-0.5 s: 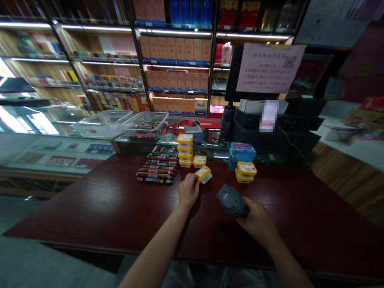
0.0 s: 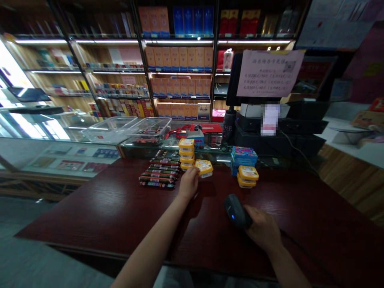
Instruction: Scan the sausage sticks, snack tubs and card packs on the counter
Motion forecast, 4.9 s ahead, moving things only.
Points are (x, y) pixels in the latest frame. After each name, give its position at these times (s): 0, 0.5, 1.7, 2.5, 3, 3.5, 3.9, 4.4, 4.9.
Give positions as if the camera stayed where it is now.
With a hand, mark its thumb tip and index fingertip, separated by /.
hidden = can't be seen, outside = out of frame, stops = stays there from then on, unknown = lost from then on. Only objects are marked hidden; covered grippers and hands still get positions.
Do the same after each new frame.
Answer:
yellow snack tub: (203, 168) (203, 159) stops
yellow snack tub: (248, 174) (248, 174) (250, 172) (210, 173) (202, 177) (202, 178) (204, 178) (203, 153) (203, 152)
left hand: (197, 175)/(201, 172) (201, 163)/(202, 163) (245, 177)/(245, 175) (205, 178)/(206, 176) (197, 181)/(197, 180) (197, 182)/(198, 181) (197, 181)/(200, 178) (198, 156)/(201, 155) (198, 156)/(199, 157)
right hand: (248, 220)/(242, 211) (250, 220)/(242, 211) (248, 217)/(244, 212) (249, 219)/(243, 211) (235, 218)/(232, 206) unknown

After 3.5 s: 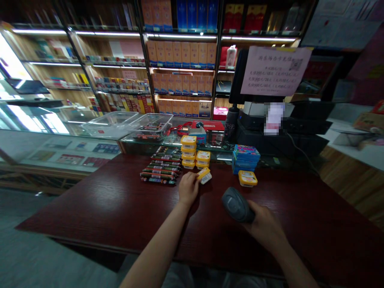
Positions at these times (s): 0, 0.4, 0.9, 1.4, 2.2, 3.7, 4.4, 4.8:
yellow snack tub: (204, 175) (206, 175) (205, 150) stops
yellow snack tub: (248, 178) (248, 178) (248, 178) (248, 178) (248, 178) (205, 174) (206, 176) (207, 152)
left hand: (199, 179)/(200, 178) (198, 178)/(202, 175) (200, 153)/(203, 152) (200, 153)/(201, 155) (232, 181)/(237, 176) (200, 179)/(201, 177) (198, 180)/(202, 176) (200, 160)/(204, 156)

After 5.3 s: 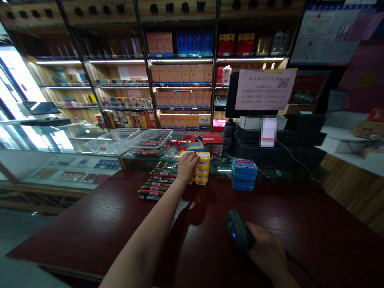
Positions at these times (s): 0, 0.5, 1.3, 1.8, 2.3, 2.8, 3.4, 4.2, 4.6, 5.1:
handheld barcode scanner: (238, 230) (239, 227) (239, 225) (240, 226) (241, 224) (244, 221) (245, 225) (244, 227) (243, 226) (239, 225)
blue and pink card pack: (245, 164) (245, 164) (245, 162) (235, 172) (203, 186) (204, 186) (210, 187) (193, 193) (191, 191) (186, 191)
left hand: (198, 162)/(201, 160) (202, 165)/(204, 160) (251, 168)/(251, 167) (230, 177)/(231, 176) (207, 194)/(203, 192) (208, 196)/(202, 193) (202, 195)/(203, 194) (200, 201)/(197, 198) (199, 199)/(197, 196) (236, 186)/(240, 184)
right hand: (250, 238)/(242, 228) (252, 237)/(245, 226) (252, 234)/(246, 228) (252, 234)/(246, 227) (248, 236)/(244, 224) (241, 233)/(240, 221) (253, 233)/(250, 222) (254, 236)/(250, 226) (253, 235)/(249, 226) (252, 234)/(246, 228)

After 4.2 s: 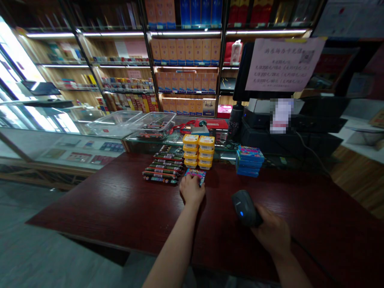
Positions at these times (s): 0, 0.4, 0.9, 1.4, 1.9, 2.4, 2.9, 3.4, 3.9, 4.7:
blue and pink card pack: (250, 152) (250, 152) (250, 152) (250, 151) (223, 156) (200, 173) (201, 173) (201, 168) (196, 174) (193, 174)
left hand: (202, 184)/(199, 181) (201, 181)/(199, 179) (240, 170)/(244, 168) (253, 156)/(255, 157) (222, 163)/(221, 163) (205, 181)/(199, 176) (206, 181)/(200, 176) (200, 175)/(198, 175) (191, 181)/(193, 181) (199, 183)/(192, 181)
right hand: (255, 217)/(251, 208) (254, 217)/(250, 209) (253, 216)/(248, 210) (252, 214)/(247, 209) (253, 216)/(248, 211) (247, 218)/(244, 208) (246, 221)/(243, 210) (254, 218)/(250, 208) stops

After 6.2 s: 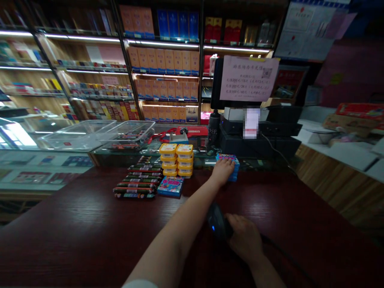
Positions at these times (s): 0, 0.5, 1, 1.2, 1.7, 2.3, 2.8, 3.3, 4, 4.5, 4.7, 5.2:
blue and pink card pack: (228, 160) (212, 167) (178, 183) (179, 183) (180, 183) (176, 184) (175, 186) (173, 185) (169, 183) stops
blue and pink card pack: hidden (227, 164) (227, 164) (227, 164) (227, 164) (227, 164) (227, 164) (227, 164) (227, 164) (227, 164) (227, 163) (207, 173)
left hand: (232, 167)/(235, 164) (214, 173)/(217, 171) (179, 192)/(175, 185) (179, 192)/(175, 186) (180, 192)/(176, 186) (168, 193)/(172, 190) (181, 197)/(178, 194) (177, 193)/(175, 191) (198, 191)/(201, 187) (231, 170)/(234, 169) (231, 169)/(232, 172) (199, 179)/(201, 177)
right hand: (231, 228)/(224, 220) (232, 228)/(225, 221) (229, 231)/(223, 219) (223, 236)/(220, 224) (222, 233)/(220, 223) (233, 226)/(229, 217) (233, 229)/(228, 219) (234, 229)/(228, 220) (232, 226)/(228, 219) stops

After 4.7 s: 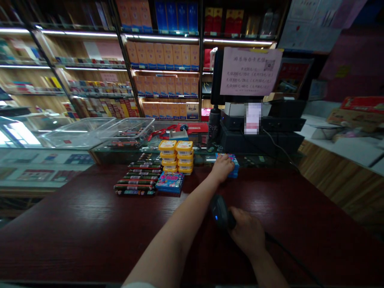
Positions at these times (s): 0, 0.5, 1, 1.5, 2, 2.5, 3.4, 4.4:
blue and pink card pack: (227, 160) (207, 170) (181, 184) (182, 184) (182, 178) (171, 181) (169, 180) (169, 177)
left hand: (231, 166)/(232, 168) (199, 176)/(200, 174) (184, 192)/(179, 187) (185, 192)/(180, 187) (180, 186)/(178, 185) (166, 187)/(171, 186) (174, 188)/(175, 184) unknown
right hand: (233, 220)/(228, 217) (234, 220)/(229, 215) (228, 226)/(225, 214) (222, 230)/(222, 223) (233, 220)/(231, 212) (235, 224)/(230, 214) (234, 224)/(230, 215) (233, 222)/(228, 217)

